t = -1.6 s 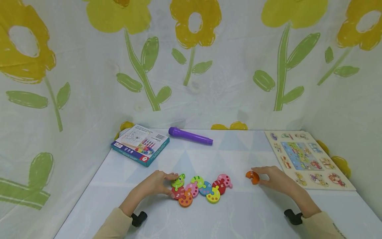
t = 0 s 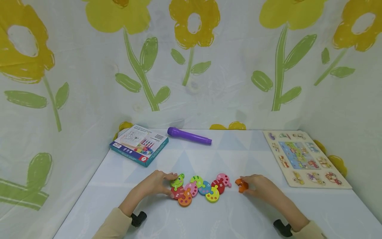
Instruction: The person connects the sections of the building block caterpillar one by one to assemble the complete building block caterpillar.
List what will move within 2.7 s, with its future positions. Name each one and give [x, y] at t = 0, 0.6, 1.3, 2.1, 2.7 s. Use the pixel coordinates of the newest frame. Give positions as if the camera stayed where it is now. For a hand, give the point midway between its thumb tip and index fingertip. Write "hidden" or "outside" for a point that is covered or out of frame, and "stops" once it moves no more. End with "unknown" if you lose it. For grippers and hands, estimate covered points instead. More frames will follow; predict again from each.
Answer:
orange caterpillar block: [242, 185] [240, 186] [238, 187] [233, 186] [232, 186]
right hand: [242, 189] [238, 187] [236, 189] [231, 188] [230, 190]

